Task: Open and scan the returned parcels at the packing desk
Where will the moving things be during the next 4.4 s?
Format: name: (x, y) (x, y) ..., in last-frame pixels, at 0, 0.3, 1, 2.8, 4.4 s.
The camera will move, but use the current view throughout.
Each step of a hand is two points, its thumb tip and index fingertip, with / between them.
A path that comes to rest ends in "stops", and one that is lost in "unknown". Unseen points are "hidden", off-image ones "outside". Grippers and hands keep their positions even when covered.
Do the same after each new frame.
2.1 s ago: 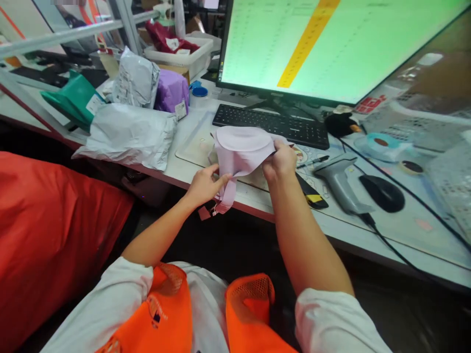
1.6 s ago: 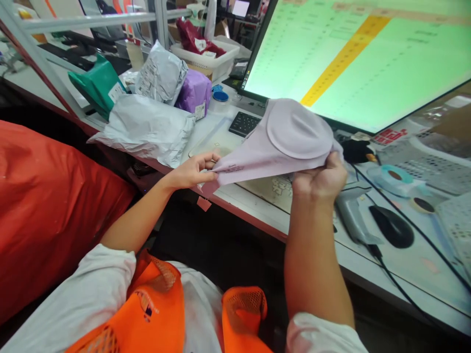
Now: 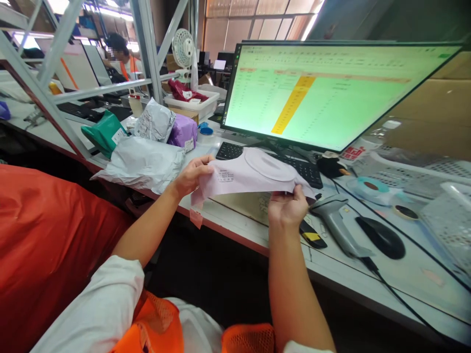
lilac bra with tags: (254, 175) (248, 182) (244, 193) stops
left hand: (217, 166)/(210, 167) (257, 141)/(247, 149) (231, 154)/(231, 154) (240, 164)/(239, 155) (239, 163)/(237, 155)
right hand: (293, 181)/(293, 178) (251, 216)/(248, 214) (372, 230)/(378, 219) (370, 234)/(368, 225) (373, 230)/(372, 220)

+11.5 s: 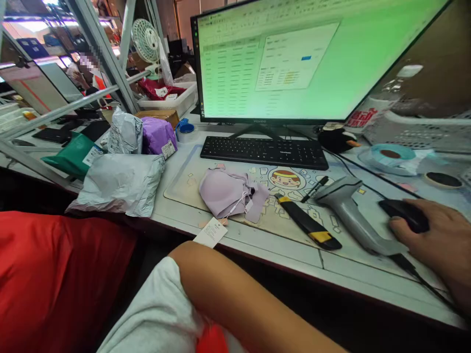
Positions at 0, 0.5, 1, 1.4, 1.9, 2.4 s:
lilac bra with tags: (230, 194) (229, 196) (220, 195) (221, 195) (214, 194) (215, 196)

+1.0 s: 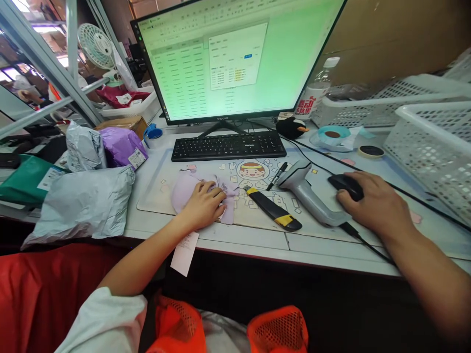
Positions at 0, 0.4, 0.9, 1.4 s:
left hand: (224, 205)/(225, 197) (218, 206)/(219, 206) (213, 213)/(214, 209) (211, 220)/(215, 212)

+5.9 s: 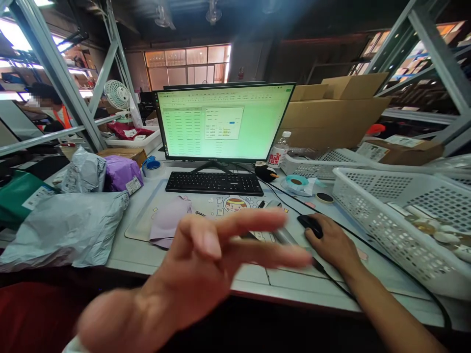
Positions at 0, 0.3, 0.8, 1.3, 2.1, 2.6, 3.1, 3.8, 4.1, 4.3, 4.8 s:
left hand: (131, 273)/(214, 254) (181, 186)/(187, 185) (176, 183)/(175, 179) (187, 191)/(185, 182) (190, 193)/(186, 182) stops

